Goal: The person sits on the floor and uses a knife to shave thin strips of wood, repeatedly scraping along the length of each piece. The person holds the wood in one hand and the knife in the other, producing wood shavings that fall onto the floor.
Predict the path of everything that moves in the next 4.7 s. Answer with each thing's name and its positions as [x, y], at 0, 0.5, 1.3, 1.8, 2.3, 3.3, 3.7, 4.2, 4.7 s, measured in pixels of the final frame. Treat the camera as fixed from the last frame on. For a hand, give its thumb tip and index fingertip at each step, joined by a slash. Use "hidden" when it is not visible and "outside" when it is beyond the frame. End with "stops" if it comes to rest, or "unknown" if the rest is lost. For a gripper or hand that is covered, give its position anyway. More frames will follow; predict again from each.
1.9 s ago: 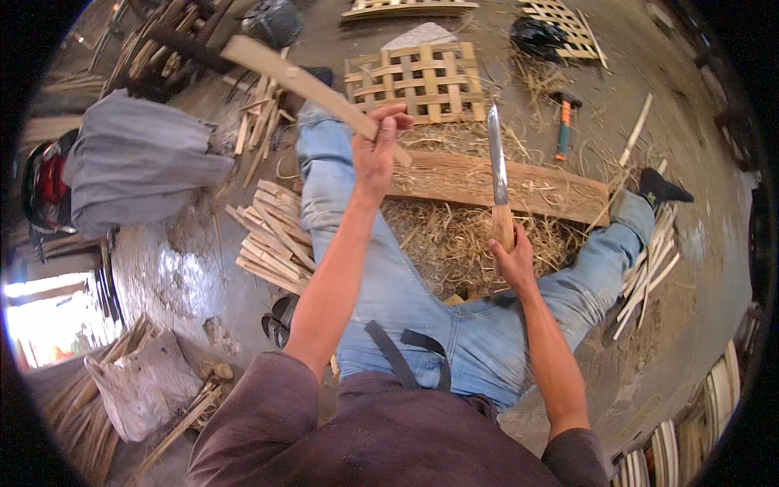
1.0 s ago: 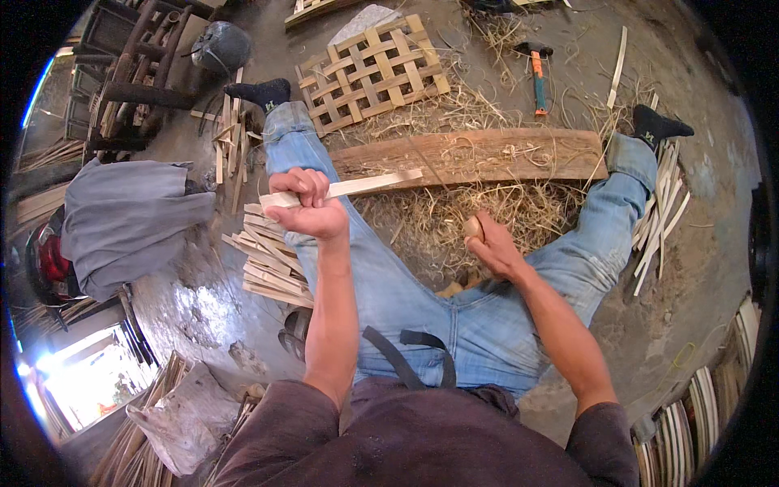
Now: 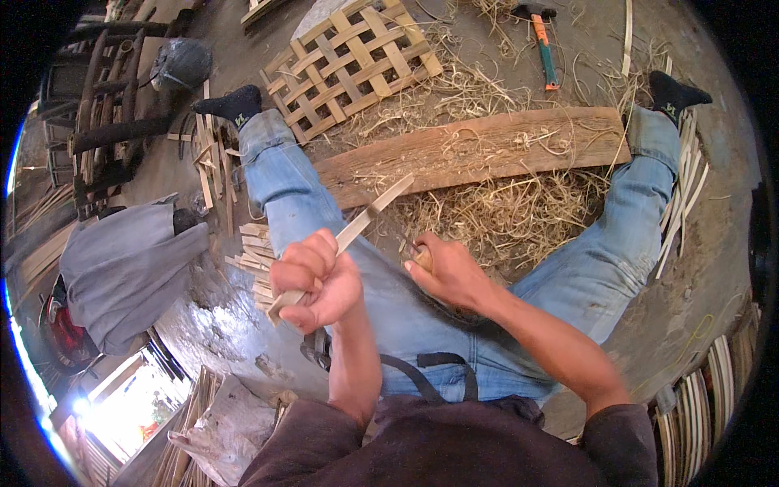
thin pale wood strip: [347, 235] [342, 226] [332, 231] [346, 223] [351, 227] [327, 232] [325, 231] [320, 231] [309, 230]
large knife with wooden handle: [408, 243] [416, 218] [442, 199] [411, 226] [422, 223] [385, 248] [400, 242] [420, 231] [449, 231]
left hand: [279, 330]/[311, 283] [258, 328]/[289, 287] [234, 336]/[272, 287] [250, 325]/[286, 275] [260, 332]/[297, 277] [228, 318]/[264, 272] [218, 318]/[258, 274] [214, 315]/[254, 275] [211, 355]/[244, 300]
right hand: [405, 277]/[416, 251] [421, 253]/[431, 238] [441, 231]/[453, 218] [432, 249]/[440, 232] [444, 240]/[454, 227] [403, 275]/[411, 258] [424, 263]/[425, 242] [438, 251]/[446, 237] [443, 245]/[453, 231]

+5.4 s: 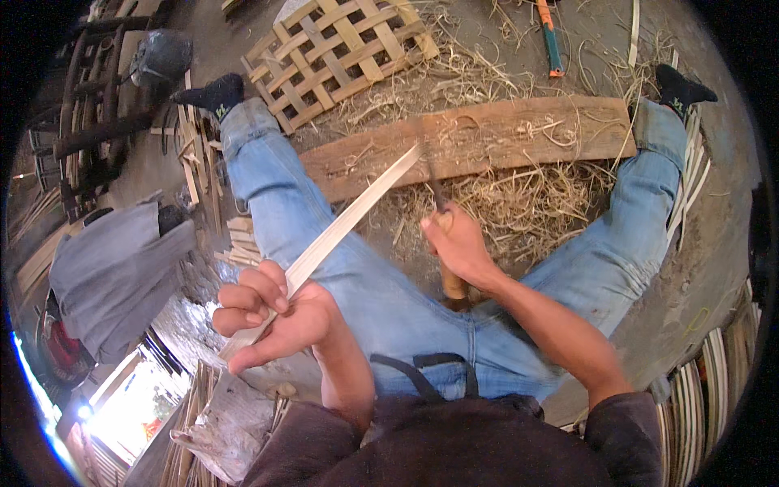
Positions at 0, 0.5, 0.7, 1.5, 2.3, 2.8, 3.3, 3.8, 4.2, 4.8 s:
thin pale wood strip: [329, 240] [438, 234] [454, 241] [422, 319] [417, 339] [419, 327] [417, 327] [418, 331] [412, 342] [343, 160]
large knife with wooden handle: [441, 205] [528, 166] [553, 159] [509, 209] [477, 266] [476, 255] [468, 270] [485, 250] [487, 255] [497, 215]
left hand: [231, 375]/[253, 317] [361, 343]/[352, 302] [382, 339]/[356, 300] [428, 315]/[431, 317] [420, 335]/[430, 350] [422, 326]/[425, 329] [421, 329]/[426, 333] [420, 326]/[431, 335] [415, 330]/[427, 341] [301, 152]/[306, 131]
right hand: [426, 224]/[437, 216] [488, 181]/[482, 166] [486, 192]/[494, 168] [555, 246]/[564, 235] [536, 277]/[544, 268] [528, 283]/[535, 271] [527, 280]/[533, 270] [528, 282]/[533, 271] [532, 276]/[540, 260] [494, 264]/[502, 236]

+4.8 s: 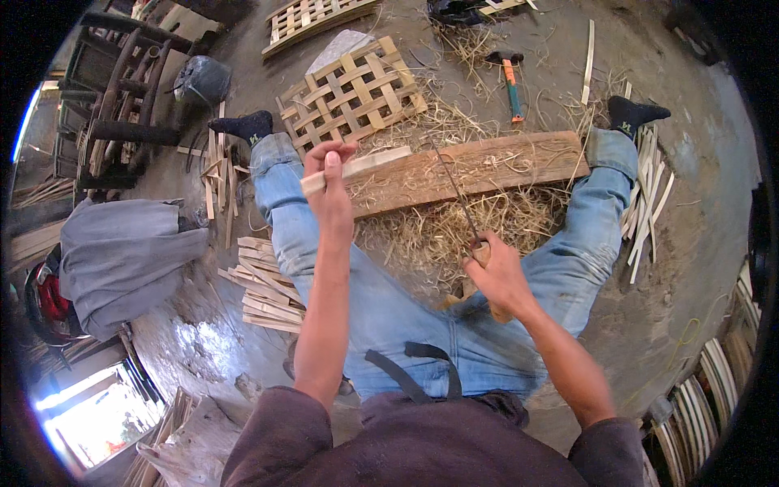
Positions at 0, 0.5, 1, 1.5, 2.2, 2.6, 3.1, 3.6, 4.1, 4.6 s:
thin pale wood strip: [358, 166] [359, 193] [336, 198] [326, 207] [353, 200] [340, 192] [330, 200] [342, 201] stops
large knife with wooden handle: [470, 223] [377, 261] [424, 239] [404, 237] [366, 258] [350, 256] [374, 249] [332, 274] [370, 251] [399, 229]
left hand: [331, 154]/[335, 144] [250, 217]/[286, 196] [255, 202]/[274, 189] [267, 211]/[279, 226] [288, 205]/[286, 223] [289, 201]/[284, 197] [272, 218]/[269, 212] [271, 226]/[271, 230] [273, 224]/[272, 234] [263, 225]/[265, 232]
right hand: [469, 261]/[476, 242] [404, 317]/[418, 266] [419, 281]/[430, 249] [401, 283]/[415, 251] [374, 294]/[382, 268] [368, 295]/[376, 267] [375, 293]/[388, 263] [373, 296]/[371, 271] [396, 282]/[400, 262] [411, 249]/[418, 237]

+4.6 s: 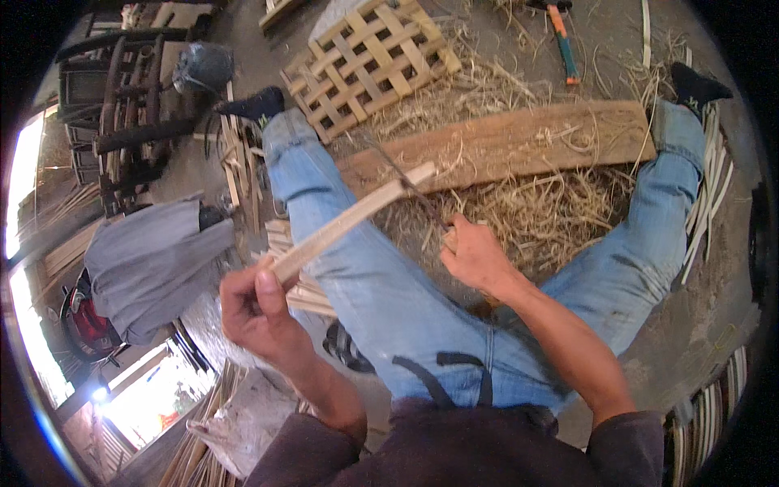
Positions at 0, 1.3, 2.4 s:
large knife with wooden handle: [436, 219] [400, 247] [458, 209]
left hand: [258, 272]/[265, 272] [252, 257]/[257, 244] [231, 232]/[246, 232]
right hand: [450, 245]/[457, 228] [414, 279]/[420, 257] [464, 234]/[474, 219]

